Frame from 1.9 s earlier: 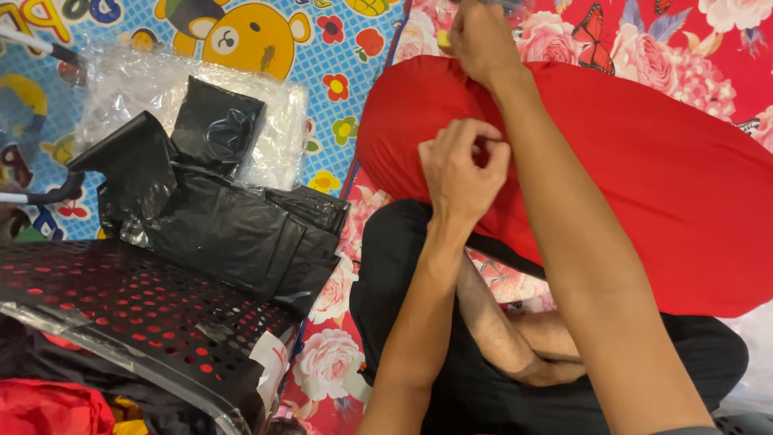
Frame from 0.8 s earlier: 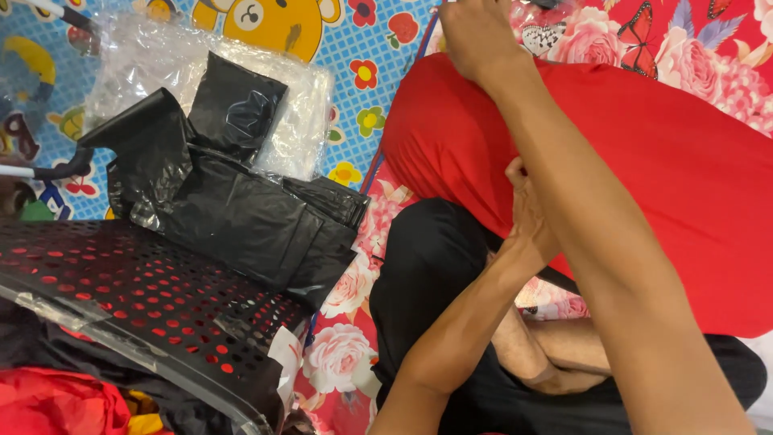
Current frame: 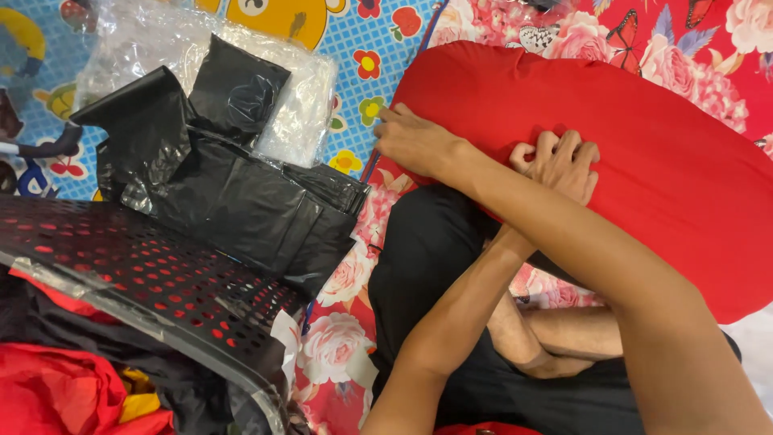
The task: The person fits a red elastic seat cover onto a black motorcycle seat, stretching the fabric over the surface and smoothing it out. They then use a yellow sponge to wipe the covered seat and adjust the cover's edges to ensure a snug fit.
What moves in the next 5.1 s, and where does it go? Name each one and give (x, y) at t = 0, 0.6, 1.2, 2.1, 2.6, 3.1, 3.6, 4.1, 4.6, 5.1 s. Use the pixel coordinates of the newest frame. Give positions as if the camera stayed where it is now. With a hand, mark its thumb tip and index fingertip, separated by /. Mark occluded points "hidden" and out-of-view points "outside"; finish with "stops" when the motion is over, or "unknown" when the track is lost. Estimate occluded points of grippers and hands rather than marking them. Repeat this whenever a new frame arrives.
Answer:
red elastic seat cover: (592, 157) (596, 148) (592, 176) (592, 176) (592, 176) (592, 176) (592, 176) (596, 189) (605, 188) (607, 186)
yellow sponge: (380, 117) (433, 162) (531, 236) (706, 325) outside (689, 419) (678, 420) (667, 421) stops
left hand: (587, 172)/(588, 162) (606, 206)/(615, 199) (623, 325)/(640, 317) (593, 347)/(604, 342) (604, 232)/(598, 229) (547, 156)/(531, 179) (412, 160)/(404, 163) (388, 170)/(374, 166) (388, 170)/(372, 168) (358, 154)/(358, 154)
right hand: (391, 146)/(391, 151) (446, 168)/(443, 170) (542, 241)/(542, 244) (717, 338)/(724, 329) outside (679, 419)/(691, 426) (763, 386)/(757, 396) (660, 325)/(687, 319) (654, 315)/(663, 315) (657, 317)/(662, 311)

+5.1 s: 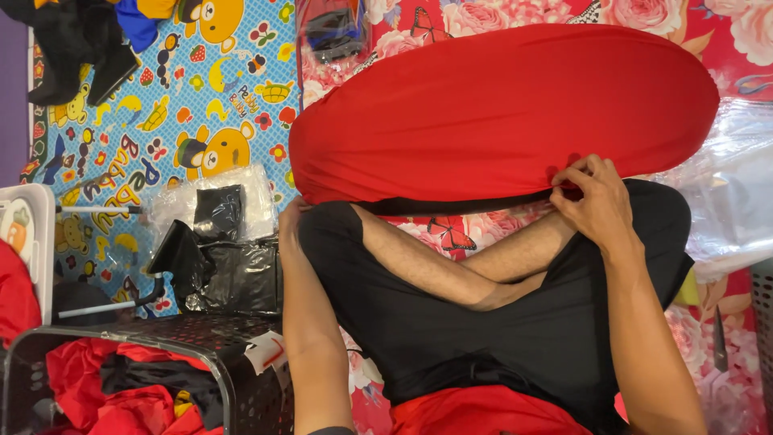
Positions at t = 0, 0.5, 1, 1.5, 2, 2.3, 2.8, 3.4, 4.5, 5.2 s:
red elastic seat cover: (501, 115) (502, 115) (495, 111) (540, 113) (533, 111) (544, 107) (547, 101) (548, 103) (543, 40) (451, 74)
left hand: (308, 203)/(310, 204) (295, 188)/(301, 186) (277, 121)/(270, 130) (384, 139)/(374, 145) (384, 134)/(373, 139) (394, 138)/(382, 140) (393, 139)/(379, 141) (398, 138)/(385, 140) (290, 136)/(269, 136) (210, 175)/(194, 157)
right hand: (556, 190)/(555, 183) (559, 189)/(561, 185) (566, 183)/(574, 179) (701, 151)/(721, 150) (696, 159)/(688, 162) outside outside (765, 33)/outside unknown

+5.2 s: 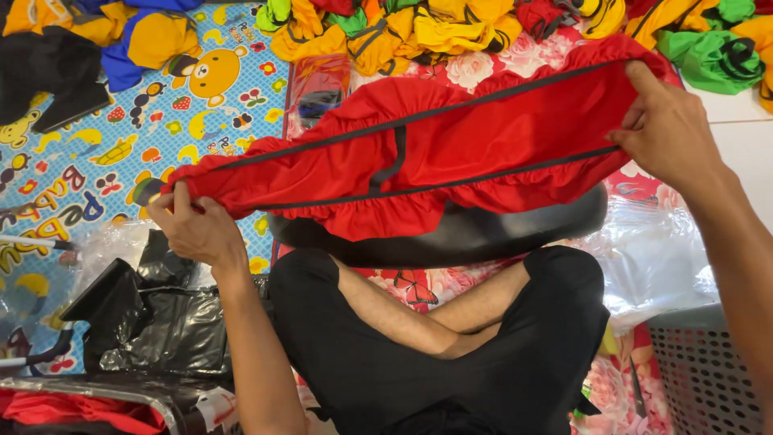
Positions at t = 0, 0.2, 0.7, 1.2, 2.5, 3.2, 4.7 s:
red elastic seat cover: (423, 151) (414, 169) (478, 167) (454, 186) (475, 181) (454, 160) (444, 180)
left hand: (198, 204)/(189, 185) (180, 199)/(165, 186) (212, 207)/(234, 199) (208, 195)/(213, 175) (215, 209)/(213, 174) (192, 129)/(200, 111) (287, 250)/(281, 239)
right hand: (616, 141)/(622, 72) (633, 152)/(616, 101) (674, 156)/(692, 106) (696, 148)/(665, 146) (740, 127)/(719, 122) (734, 64)/(718, 59) (598, 224)/(607, 218)

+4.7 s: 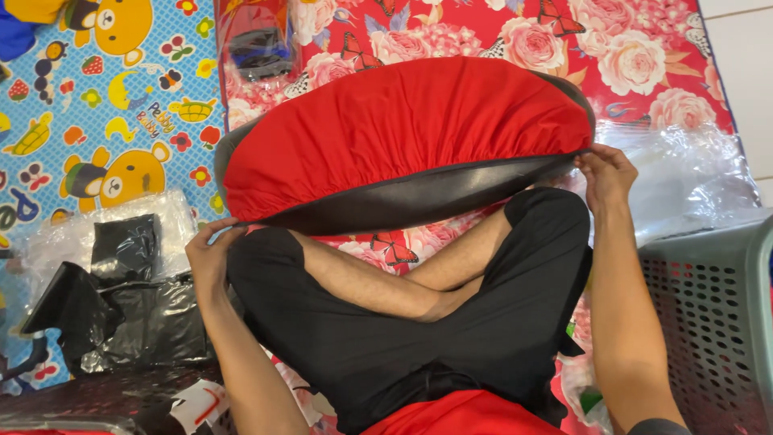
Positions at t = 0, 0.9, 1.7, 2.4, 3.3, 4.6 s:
red elastic seat cover: (408, 127) (414, 124) (427, 121) (461, 110) (457, 116) (467, 118)
left hand: (243, 230)/(234, 219) (249, 224)/(232, 216) (304, 170)/(292, 168) (443, 173)/(440, 158) (369, 188)/(368, 181) (454, 189)/(459, 176)
right hand: (584, 155)/(594, 148) (456, 164)/(463, 143) (356, 206)/(360, 163) (467, 149)/(465, 154) (466, 158)/(479, 151) (596, 141)/(613, 139)

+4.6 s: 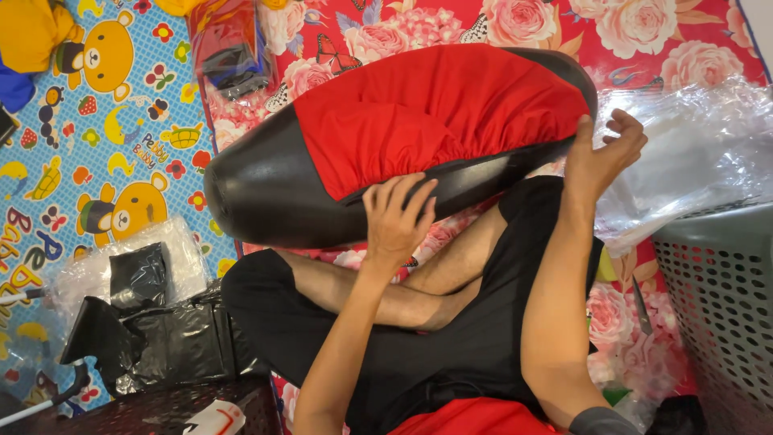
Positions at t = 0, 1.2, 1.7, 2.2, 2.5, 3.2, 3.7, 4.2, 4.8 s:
red elastic seat cover: (437, 115) (388, 117) (364, 123) (361, 128) stops
left hand: (429, 194)/(431, 181) (468, 200)/(464, 172) (363, 224)/(358, 237) (344, 200)/(340, 195) (339, 198)/(334, 193) (334, 203)/(333, 197) (332, 210)/(334, 201) (336, 202)/(333, 200) (336, 199)/(321, 201)
right hand: (586, 119)/(606, 114) (356, 159)/(357, 157) (333, 187)/(332, 186) (383, 195)/(371, 188) (452, 167)/(447, 159) (454, 163)/(441, 161) (454, 169)/(438, 170) (391, 197)/(387, 173) (359, 218)/(349, 183)

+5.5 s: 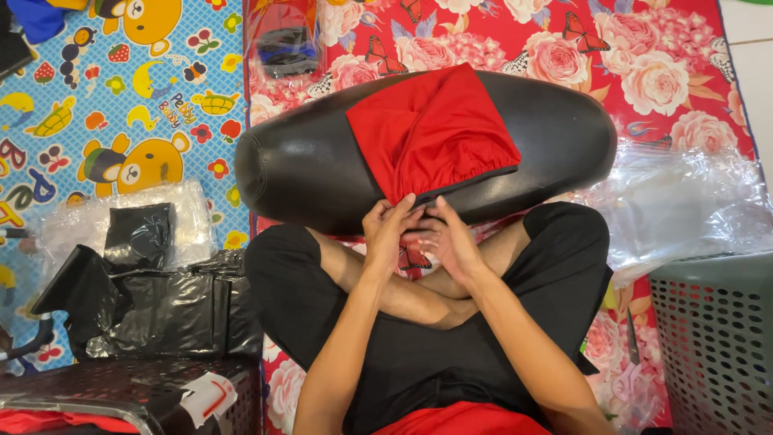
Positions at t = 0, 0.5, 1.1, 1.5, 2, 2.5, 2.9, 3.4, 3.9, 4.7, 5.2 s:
red elastic seat cover: (432, 135) (428, 150) (437, 137) (439, 139) (442, 133) (443, 144) (449, 153) (441, 142) (435, 143) stops
left hand: (412, 197)/(407, 203) (470, 236)/(458, 226) (458, 217)/(484, 176) (477, 196)/(485, 180) (477, 185)/(481, 173) (479, 179)/(484, 172) (486, 147)/(479, 138) (401, 121)/(400, 140) (392, 125)/(395, 139) (386, 123)/(384, 132) (382, 151)/(379, 166)
right hand: (445, 198)/(431, 208) (478, 142)/(492, 152) (486, 122)/(478, 128) (492, 132)/(509, 130) (520, 170)/(497, 140) (511, 187)/(508, 177) (503, 167)/(501, 156) (498, 127)/(501, 123) (494, 120)/(494, 122) (482, 106)/(486, 118) (478, 99)/(490, 118)

